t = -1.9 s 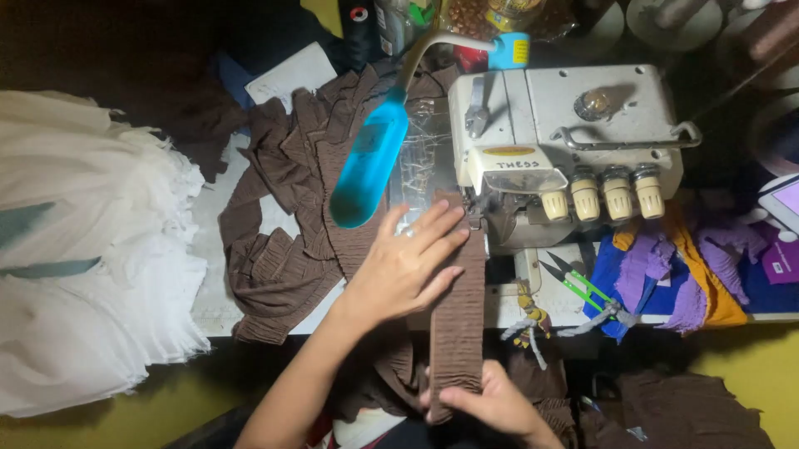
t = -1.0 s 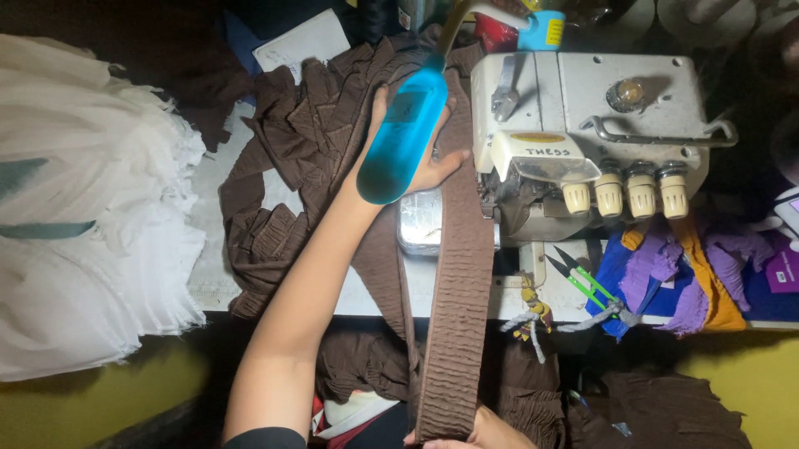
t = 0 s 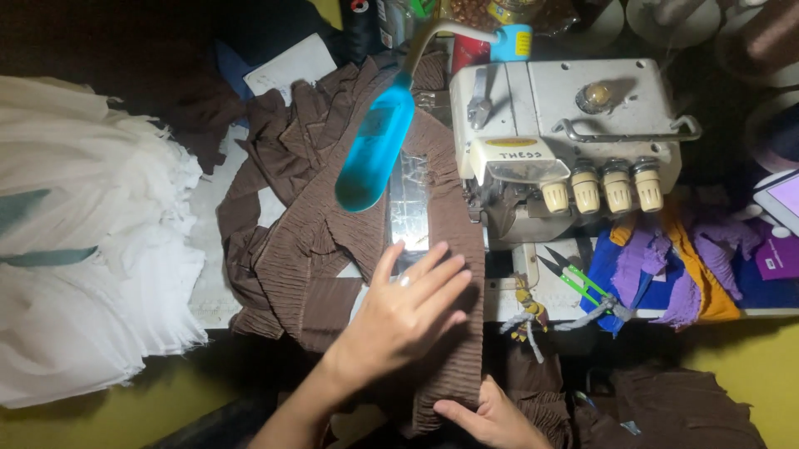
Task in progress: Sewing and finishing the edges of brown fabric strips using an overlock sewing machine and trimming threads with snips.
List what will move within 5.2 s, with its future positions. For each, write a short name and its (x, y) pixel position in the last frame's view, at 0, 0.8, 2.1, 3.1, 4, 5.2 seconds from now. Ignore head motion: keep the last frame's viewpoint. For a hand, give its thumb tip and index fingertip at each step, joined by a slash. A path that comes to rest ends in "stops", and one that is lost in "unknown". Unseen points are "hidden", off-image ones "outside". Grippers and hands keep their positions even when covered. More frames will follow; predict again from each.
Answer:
brown ribbed fabric strip: (454, 243) (452, 238) (424, 223) (361, 169) (333, 227) (333, 227)
brown ribbed fabric strip: hidden hidden hidden hidden (458, 390) (431, 397)
green thread snips: (579, 283) (579, 283) (579, 283) (579, 283) (574, 285) (468, 397)
left hand: (464, 310)/(467, 278) (468, 299)/(463, 284) (450, 151)/(436, 117) (354, 110)/(352, 89) (377, 376)/(386, 370) (432, 405)/(458, 348)
right hand: (437, 404)/(431, 398) (459, 359)/(457, 330) (464, 285)/(472, 243) (522, 325)/(508, 323) (571, 290)/(580, 270) (472, 406)/(465, 380)

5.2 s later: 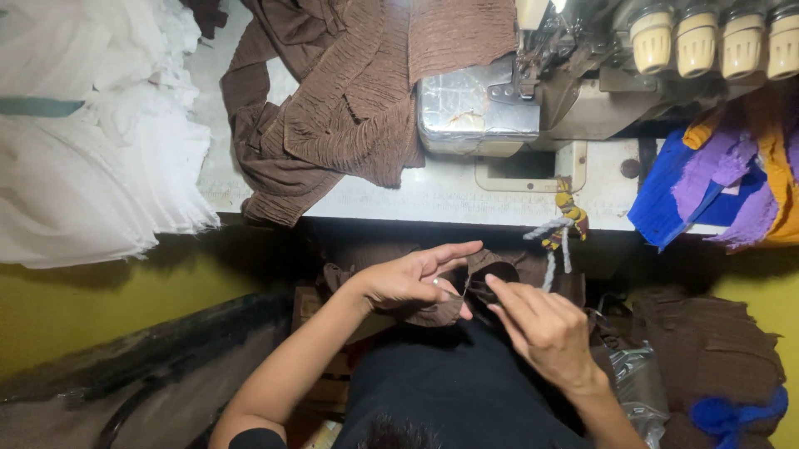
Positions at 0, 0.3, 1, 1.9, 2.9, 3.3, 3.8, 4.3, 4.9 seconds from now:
brown ribbed fabric strip: (449, 293) (468, 288) (470, 181) (512, 175) (493, 177) (499, 156) (491, 153) (496, 150) (501, 120)
green thread snips: (489, 296) (558, 253) (646, 192) stops
left hand: (451, 300)/(483, 248) (440, 278)/(475, 245) (413, 194)/(483, 122) (431, 285)/(461, 273) (507, 109)/(467, 116) (492, 91)/(463, 105) (498, 101)/(493, 73) outside (397, 86)/(398, 103)
right hand: (493, 305)/(490, 278) (558, 242)/(563, 228) (468, 221)/(506, 155) (561, 132)/(531, 87) (479, 217)/(466, 206) (507, 200)/(495, 174) (485, 232)/(477, 214) (499, 244)/(485, 227) (574, 197)/(580, 182)

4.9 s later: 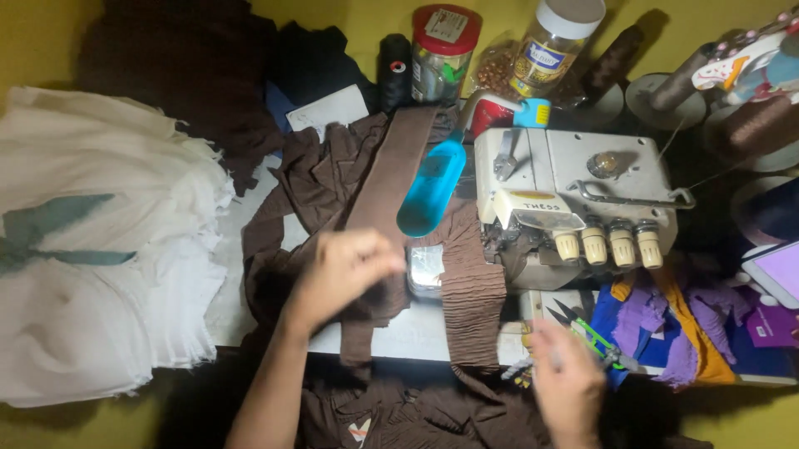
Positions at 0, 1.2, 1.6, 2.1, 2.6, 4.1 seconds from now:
brown ribbed fabric strip: (472, 287) (472, 287) (481, 318) (476, 311) (470, 296) (463, 248)
green thread snips: (589, 335) (588, 317) (618, 333) stops
left hand: (398, 259)/(398, 271) (435, 345)/(433, 328) (476, 311)/(470, 282) (479, 267)/(458, 217) (461, 189)/(418, 199) (473, 307)/(478, 277)
right hand: (533, 338)/(536, 326) (580, 318)/(584, 306) (460, 380)/(461, 351) (452, 424)/(463, 417) (447, 425)/(446, 407) (467, 341)/(486, 305)

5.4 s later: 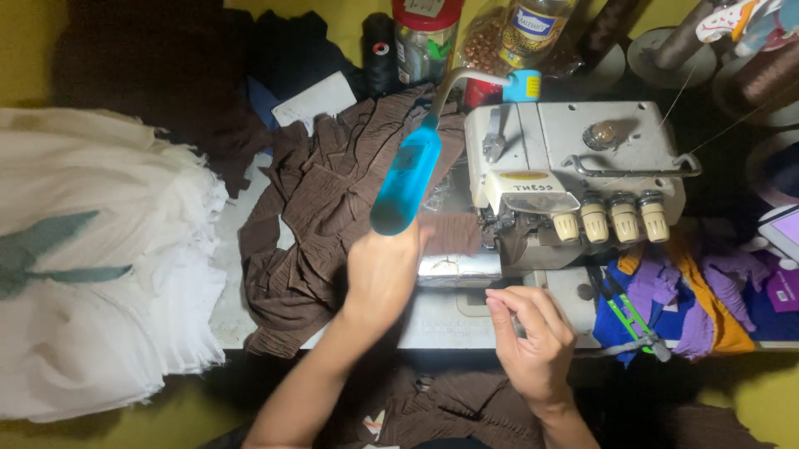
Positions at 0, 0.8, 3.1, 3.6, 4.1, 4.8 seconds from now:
brown ribbed fabric strip: (443, 231) (454, 230) (463, 313) (458, 316) (465, 307) (465, 305)
left hand: (427, 227)/(411, 242) (409, 266)/(447, 241) (459, 280)/(463, 251) (458, 294)/(464, 258) (467, 260)/(458, 218) (464, 311)/(463, 278)
right hand: (489, 296)/(490, 290) (489, 271)/(491, 253) unknown

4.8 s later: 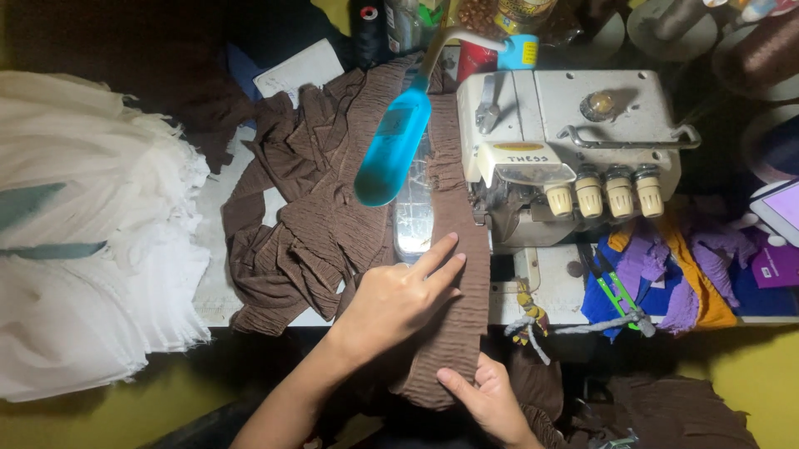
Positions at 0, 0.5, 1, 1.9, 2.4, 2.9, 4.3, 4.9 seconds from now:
brown ribbed fabric strip: (459, 287) (464, 243) (457, 261) (422, 220) (362, 211) (362, 211) (362, 211) hidden
brown ribbed fabric strip: hidden hidden hidden hidden hidden (378, 306) (458, 296) (458, 293)
left hand: (458, 292)/(458, 258) (460, 288)/(462, 259) (463, 233)/(451, 190) (384, 142)/(385, 121) (360, 299)/(316, 262) (429, 389)/(442, 379) (483, 232)/(467, 220) (462, 231)/(457, 163)
right hand: (442, 373)/(437, 356) (454, 339)/(454, 315) (458, 317)/(468, 289) (469, 268)/(476, 240) (447, 293)/(450, 264) (464, 376)/(419, 297) (444, 387)/(420, 380) (443, 425)/(421, 401)

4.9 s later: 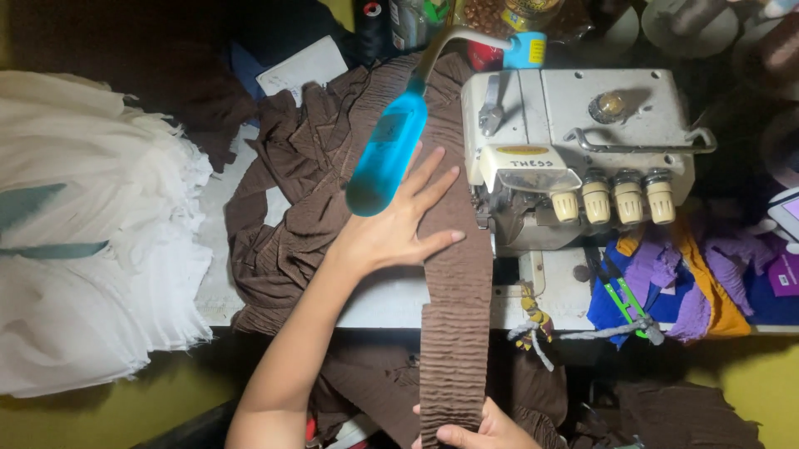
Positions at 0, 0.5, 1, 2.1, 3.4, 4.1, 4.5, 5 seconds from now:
brown ribbed fabric strip: (456, 299) (457, 278) (457, 263) (456, 269) (454, 230) (444, 180) (443, 190) (451, 222)
left hand: (460, 237)/(455, 167) (450, 171)/(439, 111) (406, 124)/(406, 79) (446, 190)/(442, 149) (462, 264)/(452, 211) (457, 203)/(449, 135) (431, 176)/(451, 158) (455, 276)/(451, 238)
right hand: (438, 433)/(417, 407) (437, 436)/(416, 413) (437, 414)/(422, 399) (446, 380)/(469, 343) (463, 291)/(476, 253) (459, 285)/(471, 246) (467, 302)/(460, 281) (483, 262)/(486, 238)

